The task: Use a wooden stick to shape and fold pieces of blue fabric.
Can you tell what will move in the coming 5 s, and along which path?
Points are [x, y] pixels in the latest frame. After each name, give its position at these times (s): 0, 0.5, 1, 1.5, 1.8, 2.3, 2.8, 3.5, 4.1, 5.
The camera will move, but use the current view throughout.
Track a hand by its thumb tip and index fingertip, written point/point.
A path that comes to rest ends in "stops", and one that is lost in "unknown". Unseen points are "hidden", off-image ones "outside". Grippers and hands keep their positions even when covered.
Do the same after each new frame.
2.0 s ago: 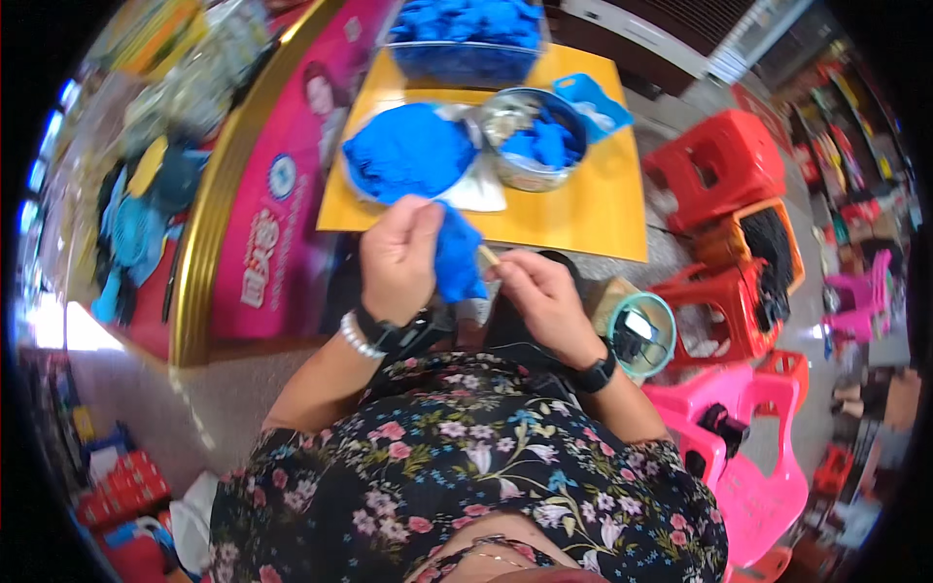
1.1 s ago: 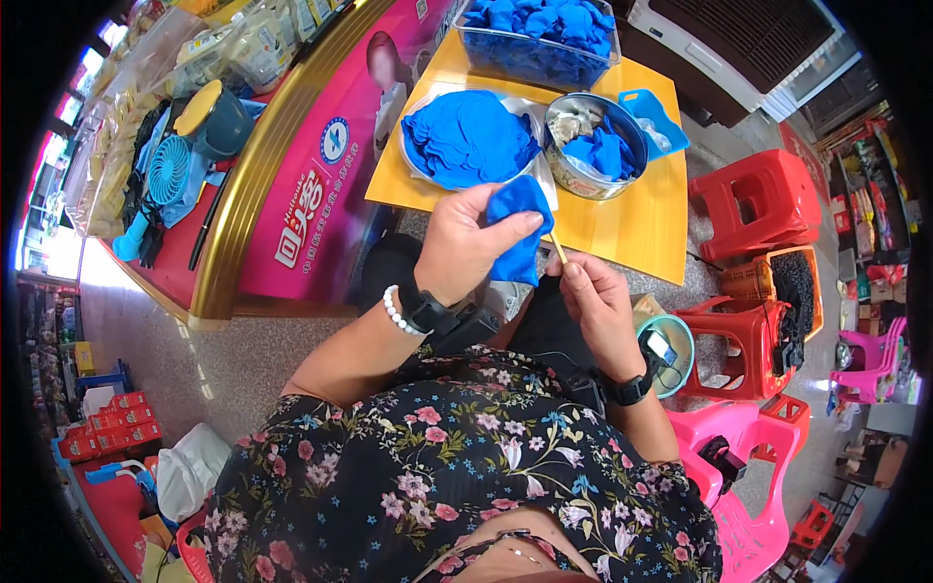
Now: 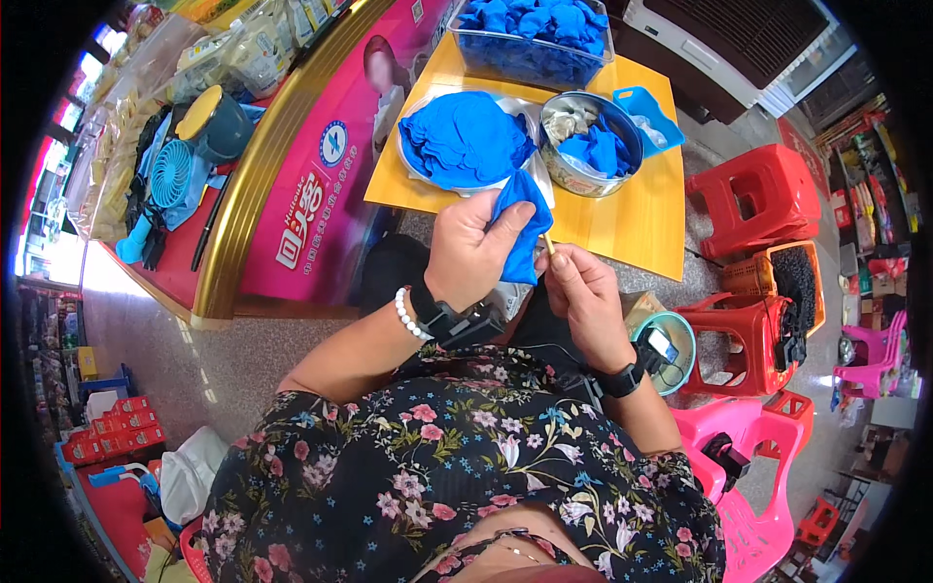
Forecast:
wooden stick: [550, 245] [548, 246] [548, 251] [540, 255] [530, 272] [540, 262] [545, 251] [535, 266] [531, 265] [551, 245]
blue fabric piece: [522, 226] [517, 228] [510, 240] [510, 241] [507, 250] [524, 227] [508, 231] [511, 234] [503, 237] [520, 227]
left hand: [531, 209]/[533, 219] [511, 182]/[518, 171] [513, 198]/[514, 193] [525, 209]/[527, 203] [526, 219]/[525, 218] [523, 214]/[527, 202] [522, 208]/[522, 211] [537, 230]/[535, 225] [530, 220]/[521, 208] [513, 199]/[523, 199]
right hand: [558, 255]/[539, 270] [556, 260]/[537, 270] [557, 264]/[540, 273] [548, 268]/[532, 279] [542, 281]/[528, 289] [548, 274]/[531, 284] [559, 263]/[540, 276] [545, 275]/[530, 281] [544, 277]/[530, 286] [560, 255]/[540, 269]

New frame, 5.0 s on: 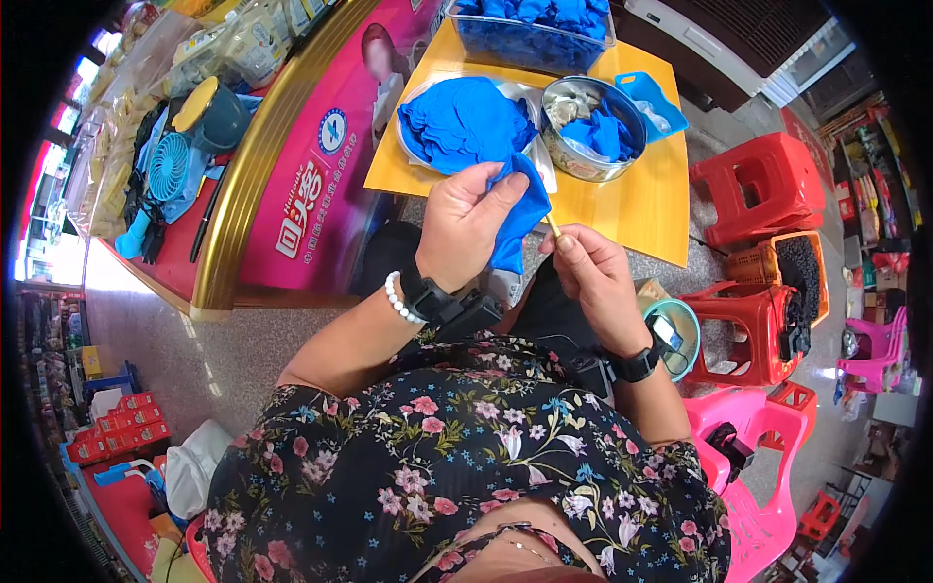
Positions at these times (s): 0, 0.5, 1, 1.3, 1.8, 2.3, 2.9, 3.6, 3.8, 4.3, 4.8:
wooden stick: [554, 227] [551, 232] [564, 213] [573, 215] [563, 231] [557, 230] [553, 227] [550, 223] [539, 241] [589, 202] [588, 194]
blue fabric piece: [522, 208] [512, 185] [528, 199] [537, 202] [528, 224] [515, 205] [535, 216] [514, 207] [513, 224] [510, 203] [524, 210]
left hand: [515, 180]/[525, 181] [486, 191]/[505, 186] [501, 237]/[521, 237] [497, 235]/[518, 186] [524, 201]/[508, 218] [495, 178]/[506, 171] [528, 214]/[530, 210] [507, 172]/[518, 166] [520, 185]/[527, 180] [486, 162]/[496, 152] [532, 214]/[531, 187]
right hand: [563, 238]/[543, 251] [568, 249]/[552, 259] [573, 233]/[557, 241] [579, 229]/[563, 233] [565, 240]/[559, 238] [566, 242]/[555, 242] [566, 242]/[551, 243] [559, 237]/[552, 235] [549, 250]/[546, 247] [566, 244]/[565, 236] [561, 214]/[558, 223]

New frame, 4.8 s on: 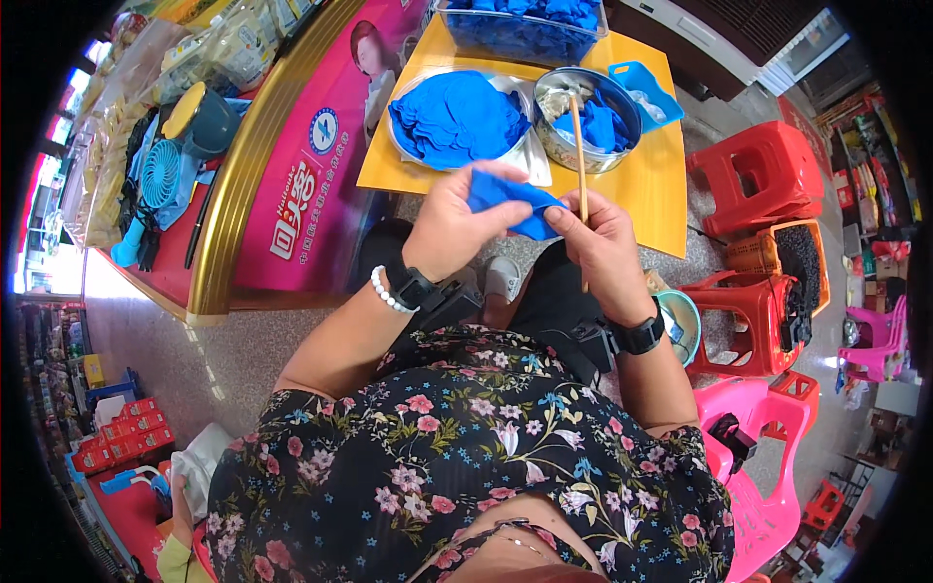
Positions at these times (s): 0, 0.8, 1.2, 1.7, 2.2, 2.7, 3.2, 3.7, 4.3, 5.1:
wooden stick: [582, 187] [633, 151] [632, 175] [593, 170] [609, 186] [609, 191] [605, 194] [607, 199] [595, 199] [598, 203]
blue fabric piece: [516, 204] [605, 113] [605, 113] hidden hidden hidden hidden hidden hidden hidden
blue fabric piece: hidden hidden [475, 102] [522, 173] [533, 189] [541, 190] [549, 198] [563, 198] [556, 202] [554, 217]
left hand: [525, 208]/[523, 180] [485, 135]/[464, 110] [482, 119]/[462, 111] [519, 189]/[522, 191] [515, 207]/[520, 206] [531, 208]/[535, 210] [537, 219]/[537, 221] [528, 223]/[542, 216] [531, 226]/[537, 220] [536, 219]/[535, 228]
right hand: [554, 208]/[551, 216] [612, 151]/[614, 149] [608, 183]/[600, 178] [552, 186]/[546, 186] [568, 198]/[566, 208] [574, 199]/[566, 209] [561, 211]/[552, 216] [573, 208]/[557, 212] [555, 214]/[544, 222] [560, 218]/[546, 221]

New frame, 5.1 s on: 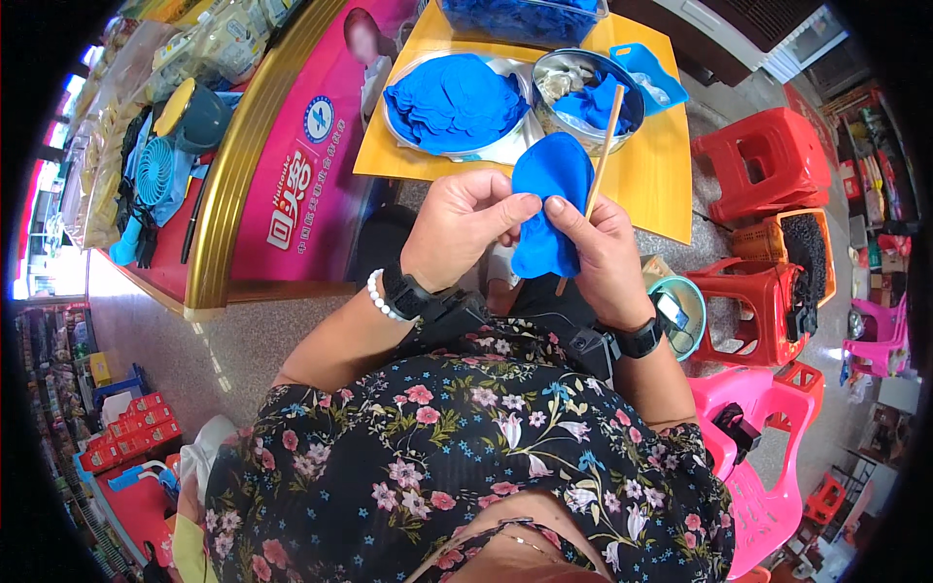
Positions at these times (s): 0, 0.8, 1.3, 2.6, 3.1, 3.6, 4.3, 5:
wooden stick: [596, 184] [612, 174] [598, 183] [597, 193] [592, 194] [598, 194] [583, 183] [617, 168]
blue fabric piece: [551, 198] [539, 208] [541, 186] [560, 206] [558, 206] [527, 193] [547, 191] [528, 210]
left hand: [531, 200]/[531, 209] [523, 215]/[525, 213] [533, 215]/[532, 207] [521, 217]/[533, 214] [525, 216]/[534, 216] [527, 215]/[533, 215] [532, 197]/[533, 194] [524, 187]/[515, 180]
right hand: [557, 199]/[542, 202] [553, 194]/[581, 176] [546, 207]/[544, 202] [560, 211]/[539, 212] [553, 212]/[538, 209] [545, 214]/[540, 209] [541, 214]/[544, 220] [567, 186]/[580, 183]

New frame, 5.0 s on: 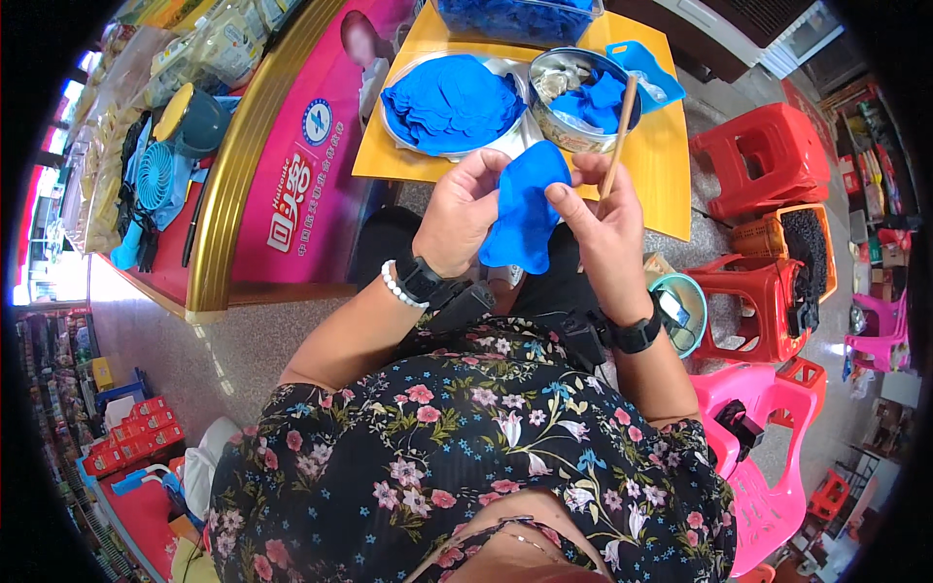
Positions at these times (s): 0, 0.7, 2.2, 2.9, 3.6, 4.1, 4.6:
wooden stick: [614, 163] [568, 175] [583, 161] [595, 160] [594, 178] [594, 176] [607, 171]
blue fabric piece: [525, 207] [518, 216] [547, 209] [540, 197] [527, 224] [506, 216] [539, 201]
left hand: [521, 184]/[512, 177] [530, 189]/[521, 180] [532, 201]/[544, 200] [527, 184]/[548, 184] [532, 216]/[533, 196] [513, 186]/[513, 186] [510, 209]/[532, 170]
right hand: [564, 182]/[577, 179] [521, 223]/[518, 216] [561, 194]/[566, 202] [546, 197]/[543, 192] [552, 207]/[552, 213] [554, 209]/[558, 211] [566, 190]/[565, 188]

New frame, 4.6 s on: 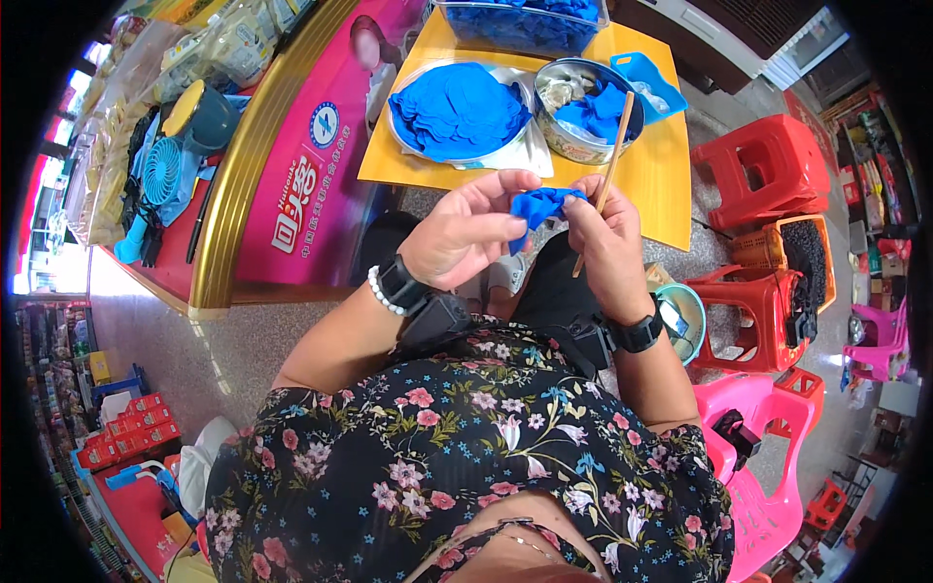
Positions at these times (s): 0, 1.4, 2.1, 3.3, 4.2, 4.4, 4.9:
wooden stick: [608, 181] [602, 180] [588, 190] [566, 238] [550, 241] [582, 208] [574, 204]
blue fabric piece: [541, 208] [525, 210] [529, 199] [508, 276] [498, 228] [524, 225] [495, 248]
left hand: [513, 216]/[535, 178] [498, 193]/[520, 175] [523, 185]/[529, 174] [499, 268]/[507, 264] [498, 214]/[490, 212] [505, 212]/[502, 207] [487, 215]/[469, 213]
right hand: [568, 199]/[566, 197] [564, 201]/[566, 200] [538, 207]/[554, 209] [525, 262]/[522, 254] [500, 259]/[504, 255] [535, 219]/[545, 212] [511, 251]/[529, 235]

